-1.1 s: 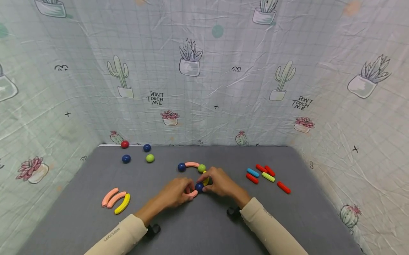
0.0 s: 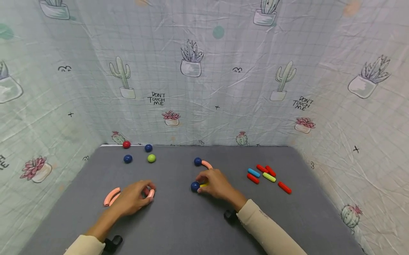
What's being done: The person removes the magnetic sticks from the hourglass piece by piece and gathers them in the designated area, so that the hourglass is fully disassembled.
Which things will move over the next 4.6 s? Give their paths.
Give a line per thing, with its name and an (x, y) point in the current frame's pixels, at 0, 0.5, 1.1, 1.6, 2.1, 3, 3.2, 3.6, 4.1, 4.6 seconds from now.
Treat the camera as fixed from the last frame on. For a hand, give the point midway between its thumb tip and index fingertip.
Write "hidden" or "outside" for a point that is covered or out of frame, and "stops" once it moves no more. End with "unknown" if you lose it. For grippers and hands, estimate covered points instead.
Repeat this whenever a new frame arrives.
pink curved magnetic stick: (151, 193) (146, 195) (139, 199) stops
dark blue magnetic ball: (195, 186) (191, 187) (189, 186) (186, 187) (165, 173) stops
yellow curved magnetic stick: (203, 185) (200, 188) (197, 190) (197, 189) (200, 190) (197, 190) (200, 190) (189, 192) (154, 191) (152, 191)
dark blue magnetic ball: (197, 161) (201, 162) (202, 163) (204, 164) (204, 164) (205, 166) stops
left hand: (153, 194) (147, 193) (190, 186) (189, 190) (169, 175) (199, 192) (198, 193) (188, 194) (155, 193) (159, 188)
right hand: (195, 187) (197, 188) (195, 190) (194, 190) (200, 184) (201, 186) (201, 186) (200, 186) (200, 185) (204, 183)

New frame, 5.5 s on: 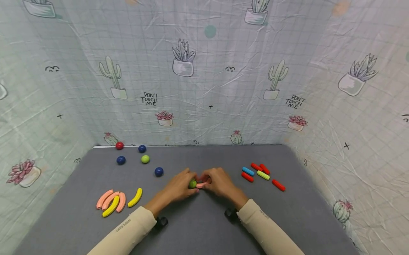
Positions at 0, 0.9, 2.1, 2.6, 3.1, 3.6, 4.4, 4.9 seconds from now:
lime green magnetic ball: (192, 183) (173, 179) (143, 153) stops
pink curved magnetic stick: (201, 186) (197, 186) (195, 186) (192, 187) (195, 188) (187, 192) (151, 199) (146, 203)
dark blue magnetic ball: hidden (208, 179) (207, 180) (203, 182) (202, 183) (201, 184) (178, 173) (159, 158)
left hand: (196, 187) (176, 182) (147, 157) (184, 178) (195, 188) (189, 191) (151, 201) (146, 206)
right hand: (198, 184) (200, 184) (200, 185) (199, 184) (198, 185) (198, 184) (174, 174) (156, 158)

